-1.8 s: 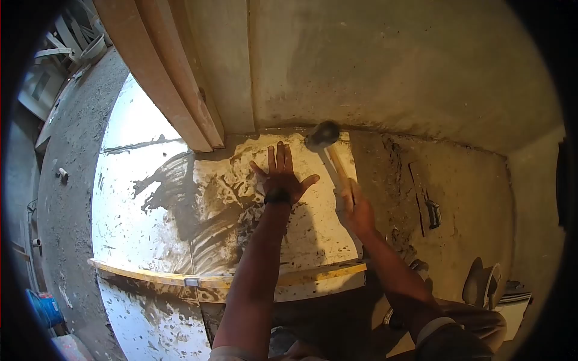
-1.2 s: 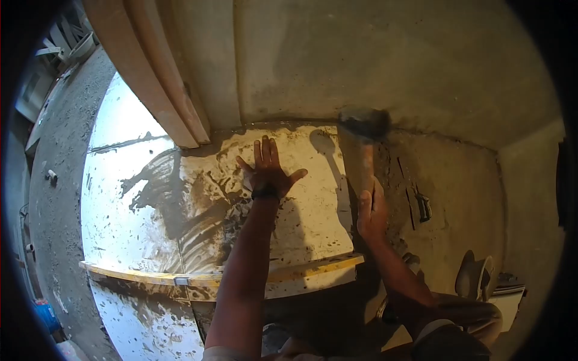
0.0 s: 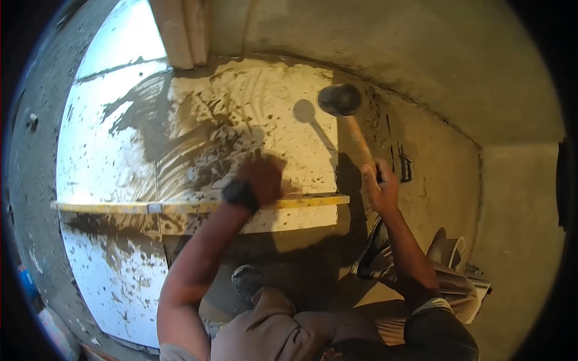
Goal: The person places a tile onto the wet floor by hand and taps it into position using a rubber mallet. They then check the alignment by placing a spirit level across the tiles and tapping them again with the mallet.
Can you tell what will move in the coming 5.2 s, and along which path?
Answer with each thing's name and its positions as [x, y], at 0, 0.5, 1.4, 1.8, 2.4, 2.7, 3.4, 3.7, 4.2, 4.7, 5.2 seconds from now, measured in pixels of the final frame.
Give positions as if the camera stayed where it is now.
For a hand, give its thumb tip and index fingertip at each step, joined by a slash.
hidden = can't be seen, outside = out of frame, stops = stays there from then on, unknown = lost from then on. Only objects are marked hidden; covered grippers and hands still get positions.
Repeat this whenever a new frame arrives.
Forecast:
black rubber mallet with wooden handle: [349, 121] [332, 121] [347, 150] [349, 150] [353, 142] [341, 129] [310, 158] [297, 165] [293, 190] [307, 166] [295, 177]
long yellow spirit level: [185, 208] [211, 213] [170, 212] stops
left hand: [293, 193]/[276, 171] [280, 215]/[280, 195] [292, 148]/[284, 113] [292, 141]/[285, 109] [288, 137]/[284, 106] [266, 150]/[244, 107] [220, 182]/[202, 135] [220, 182]/[201, 134] [222, 185]/[200, 132] [223, 189]/[196, 135] [222, 186]/[195, 132]
right hand: [365, 165]/[369, 162] [362, 155]/[365, 150] [353, 172]/[356, 166] [354, 172]/[359, 167] [363, 171]/[368, 172] [361, 167]/[370, 159] [305, 174]/[291, 157] [309, 183]/[306, 164] [321, 196]/[327, 187] [322, 195]/[322, 178] [323, 187]/[330, 178]

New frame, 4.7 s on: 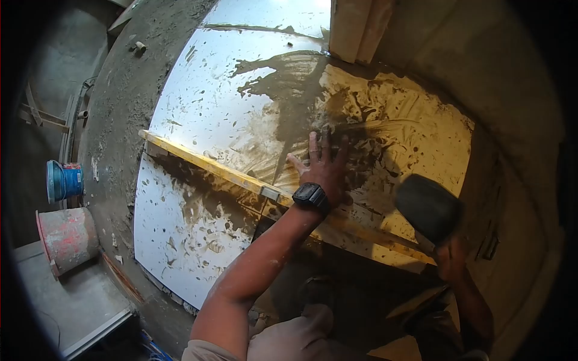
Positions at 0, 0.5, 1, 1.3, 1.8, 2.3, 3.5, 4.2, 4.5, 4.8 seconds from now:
black rubber mallet with wooden handle: [432, 215] [410, 216] [410, 189] [409, 190] [410, 187] [312, 156] [399, 180] [407, 174] stops
long yellow spirit level: [284, 199] [284, 199] [284, 199] [284, 197] [274, 194] [264, 188] stops
left hand: [348, 201]/[344, 137] [348, 197]/[343, 133] [272, 164]/[257, 138] [252, 168]/[239, 157] [253, 194]/[247, 169] [259, 206]/[205, 179] [260, 208]/[214, 178] [258, 204]/[220, 182] [256, 207]/[214, 185] [251, 207]/[217, 186]
right hand: [432, 249]/[437, 232] [430, 238]/[438, 231] [424, 221]/[428, 223] [420, 223]/[428, 213] [420, 221]/[426, 219] [339, 202]/[350, 188] [419, 219]/[424, 220] [409, 210]/[421, 210] [406, 211]/[411, 222] [404, 206]/[409, 218]

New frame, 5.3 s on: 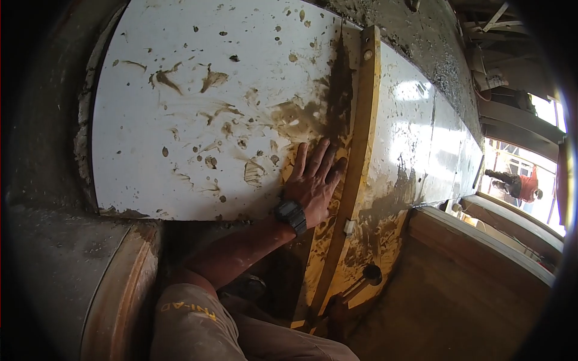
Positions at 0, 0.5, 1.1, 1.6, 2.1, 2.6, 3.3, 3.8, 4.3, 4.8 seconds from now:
black rubber mallet with wooden handle: [362, 284] [362, 283] [359, 284] [362, 283] [361, 282] [362, 282] [362, 283] [367, 281] [341, 285] [358, 302]
left hand: [328, 207]/[343, 161] [327, 204]/[342, 161] [322, 209]/[330, 173] [314, 208]/[331, 162] [316, 208]/[336, 163] [317, 222]/[335, 185] [309, 271]/[315, 226] [309, 271]/[311, 230] [311, 271]/[313, 230] [312, 270]/[316, 230]
right hand: [339, 293]/[331, 301] [339, 293]/[332, 299] [340, 294]/[334, 299] [347, 292]/[340, 298] [345, 293]/[339, 298] [345, 293]/[340, 299] [345, 296]/[342, 302] [352, 298]/[346, 297] [337, 296]/[345, 291] [349, 312]/[349, 306]

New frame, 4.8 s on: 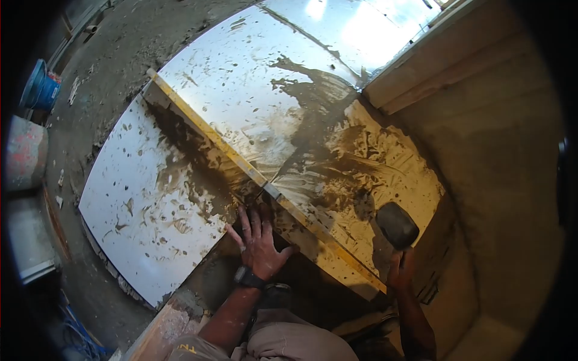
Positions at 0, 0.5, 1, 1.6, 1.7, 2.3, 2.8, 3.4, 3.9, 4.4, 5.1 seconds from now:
black rubber mallet with wooden handle: [398, 233] [375, 220] [373, 217] [397, 210] [396, 209] [395, 208] [398, 203] [448, 207] [420, 194] [409, 221] [427, 193]
left hand: [298, 248]/[264, 216] [298, 250]/[263, 216] [329, 275]/[304, 230] unknown
right hand: [391, 254]/[394, 244] [379, 240]/[386, 231] [378, 240]/[386, 231] [401, 233]/[405, 232] [397, 230]/[401, 231] [394, 229]/[400, 230] [398, 228]/[403, 225] [431, 229]/[436, 222] [415, 225]/[422, 217] [408, 247]/[414, 235] [420, 218]/[426, 210]

